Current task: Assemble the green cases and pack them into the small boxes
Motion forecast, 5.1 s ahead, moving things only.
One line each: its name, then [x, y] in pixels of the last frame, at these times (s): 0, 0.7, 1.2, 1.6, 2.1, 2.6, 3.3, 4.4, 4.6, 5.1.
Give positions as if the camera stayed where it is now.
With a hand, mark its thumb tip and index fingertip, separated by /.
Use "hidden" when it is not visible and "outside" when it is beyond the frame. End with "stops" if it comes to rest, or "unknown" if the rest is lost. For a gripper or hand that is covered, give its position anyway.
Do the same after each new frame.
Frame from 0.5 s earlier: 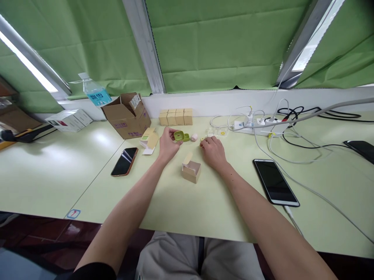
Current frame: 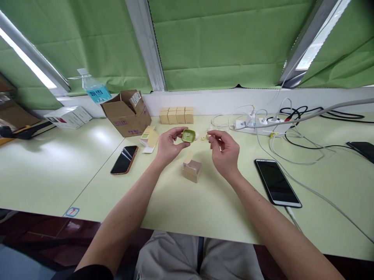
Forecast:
green case cap: [188, 136] [195, 146] [197, 150] [197, 153] [195, 147] [194, 145] [194, 147] [181, 130] [184, 132] [185, 134]
small yellow plastic loop: [205, 138] [198, 146] [197, 146] [197, 146] [196, 146] hidden hidden hidden hidden hidden
left hand: [190, 144]/[188, 129] [193, 153]/[201, 136] [196, 158]/[205, 139] [196, 161]/[205, 143] [191, 154]/[201, 136] [190, 151]/[198, 137] [192, 153]/[201, 140] [181, 135]/[180, 122] [183, 136]/[182, 125] [185, 136]/[186, 125]
right hand: [212, 137]/[207, 135] [205, 146]/[199, 148] [205, 146]/[199, 151] [204, 148]/[201, 157] [203, 152]/[199, 151] [201, 153]/[191, 150] [197, 154]/[189, 154] [219, 140]/[216, 130] [216, 146]/[214, 131] [214, 138]/[212, 133]

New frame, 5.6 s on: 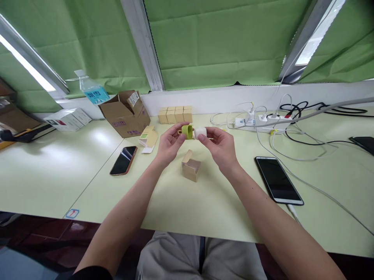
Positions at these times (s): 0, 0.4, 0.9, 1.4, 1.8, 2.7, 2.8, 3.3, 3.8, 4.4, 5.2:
green case cap: [187, 131] [190, 135] [193, 137] [189, 135] [188, 130] [191, 136] [192, 135] [188, 136] stops
white rounded insert: [200, 133] [199, 137] [200, 138] [196, 136] [190, 137] [193, 142] stops
left hand: [186, 134]/[189, 123] [191, 136]/[196, 127] [195, 138]/[198, 130] [199, 146]/[195, 127] [183, 134]/[192, 125] [195, 139]/[201, 132] [196, 139]/[201, 131] [193, 145]/[200, 133] [193, 145]/[200, 136] [194, 145]/[200, 134] [187, 137]/[196, 131]
right hand: [195, 133]/[199, 132] [193, 136]/[195, 137] [194, 134]/[196, 136] [191, 135]/[191, 139] [194, 143]/[192, 129] [197, 145]/[190, 133] [197, 146]/[190, 131] [194, 146]/[191, 128] [195, 146]/[189, 132] [196, 145]/[188, 136] [194, 145]/[190, 128]

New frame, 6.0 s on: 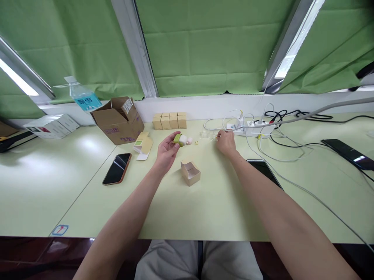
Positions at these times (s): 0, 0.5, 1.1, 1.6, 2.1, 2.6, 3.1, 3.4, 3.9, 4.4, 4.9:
green case cap: [178, 139] [179, 138] [191, 146] [194, 147] [198, 141] [202, 142] [207, 142] [197, 153] [196, 161] [195, 165] [193, 168]
white rounded insert: [183, 140] [186, 138] [197, 147] [200, 148] [200, 147] [200, 146] [200, 146] [190, 156] [188, 161] hidden hidden
clear plastic cover: [217, 136] [204, 143] [203, 148] [202, 149] [204, 145] [201, 148] [198, 146] [189, 157] [186, 162] hidden hidden
small yellow plastic loop: [173, 137] [173, 139] hidden hidden [191, 139] [198, 134] [211, 137] [206, 149] [200, 159] [196, 161] hidden
left hand: [181, 143]/[179, 132] [184, 146]/[179, 130] [191, 152]/[192, 136] [193, 155]/[194, 139] [189, 146]/[191, 138] [190, 150]/[196, 139] [191, 176]/[193, 167] [194, 164]/[198, 156] [191, 168]/[195, 160] [192, 171]/[197, 153] [190, 171]/[197, 153]
right hand: [219, 138]/[217, 136] [203, 146]/[210, 132] [200, 149]/[198, 139] [201, 147]/[196, 138] [204, 143]/[201, 133] [203, 145]/[202, 132] [203, 152]/[211, 141] [193, 164]/[193, 146] [195, 169]/[188, 153] [201, 169]/[194, 161] [198, 174]/[193, 169]

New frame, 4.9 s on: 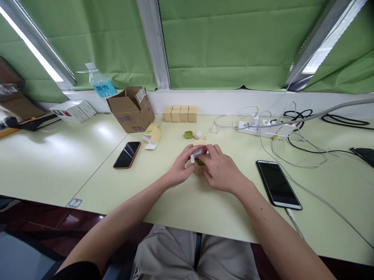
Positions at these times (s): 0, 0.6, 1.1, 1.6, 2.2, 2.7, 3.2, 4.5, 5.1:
small tan cardboard box: [200, 166] [201, 164] [200, 166] [201, 162] [202, 159] [207, 114] [202, 110] stops
small yellow plastic loop: [205, 138] [205, 138] [205, 138] [205, 138] [205, 138] [205, 138] [205, 138] [206, 138] [208, 149]
left hand: [197, 165]/[205, 147] [199, 158]/[196, 150] [196, 163]/[198, 161] [198, 166]/[198, 169] [203, 165]/[205, 154] [204, 119]/[204, 113] [208, 124]/[210, 123] [184, 138]/[184, 132] [189, 144]/[189, 135]
right hand: [204, 169]/[199, 162] [205, 159]/[205, 149] [205, 161]/[206, 162] [204, 161]/[205, 168] [213, 149]/[212, 156] [214, 147]/[212, 151] [213, 148]/[210, 151] [208, 140]/[204, 139] [212, 139]/[212, 142]

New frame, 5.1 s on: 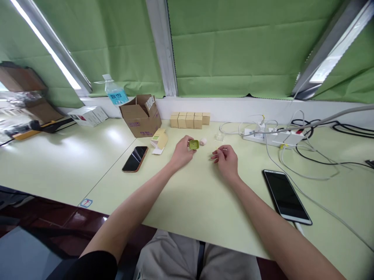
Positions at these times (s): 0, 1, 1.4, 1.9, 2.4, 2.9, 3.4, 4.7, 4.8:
green case cap: [193, 145] [203, 155] [204, 156] [203, 155] [204, 157] [206, 159] [205, 157] stops
left hand: [194, 151]/[193, 142] [201, 160]/[206, 149] [203, 162]/[206, 150] [203, 161]/[206, 150] [203, 161]/[208, 151] [205, 162]/[210, 153] [205, 160]/[209, 151] [203, 159]/[207, 150] [203, 159]/[207, 150]
right hand: [216, 147]/[217, 149] [213, 157]/[207, 156] [211, 156]/[214, 155] [210, 156]/[206, 156] [213, 156]/[207, 157] [214, 157]/[209, 160] [210, 156]/[206, 157] [206, 161]/[202, 158] [206, 162]/[201, 159]

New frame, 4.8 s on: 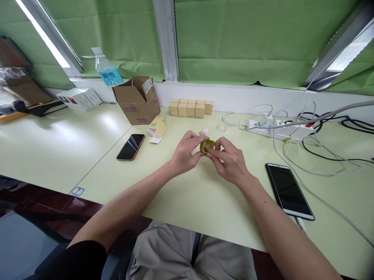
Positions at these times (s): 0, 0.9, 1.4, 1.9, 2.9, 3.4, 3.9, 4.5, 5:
green case cap: [207, 145] [195, 133] [196, 136] [204, 143] [209, 147] [206, 143] [204, 144] stops
pale pink rounded insert: [204, 131] [204, 132] [215, 129] [214, 145] [216, 146] [211, 145] [208, 148] [207, 147] hidden
left hand: [205, 149]/[211, 139] [195, 140]/[196, 127] [196, 142]/[197, 130] [204, 148]/[209, 137] [207, 152]/[216, 142] [211, 150]/[212, 130] [212, 147]/[216, 137] [212, 144]/[213, 138] [216, 150]/[214, 140]
right hand: [208, 152]/[203, 148] [212, 139]/[203, 126] [212, 128]/[213, 126] [210, 143]/[210, 143] [211, 141]/[210, 146] [212, 140]/[207, 144] [210, 149]/[204, 143] stops

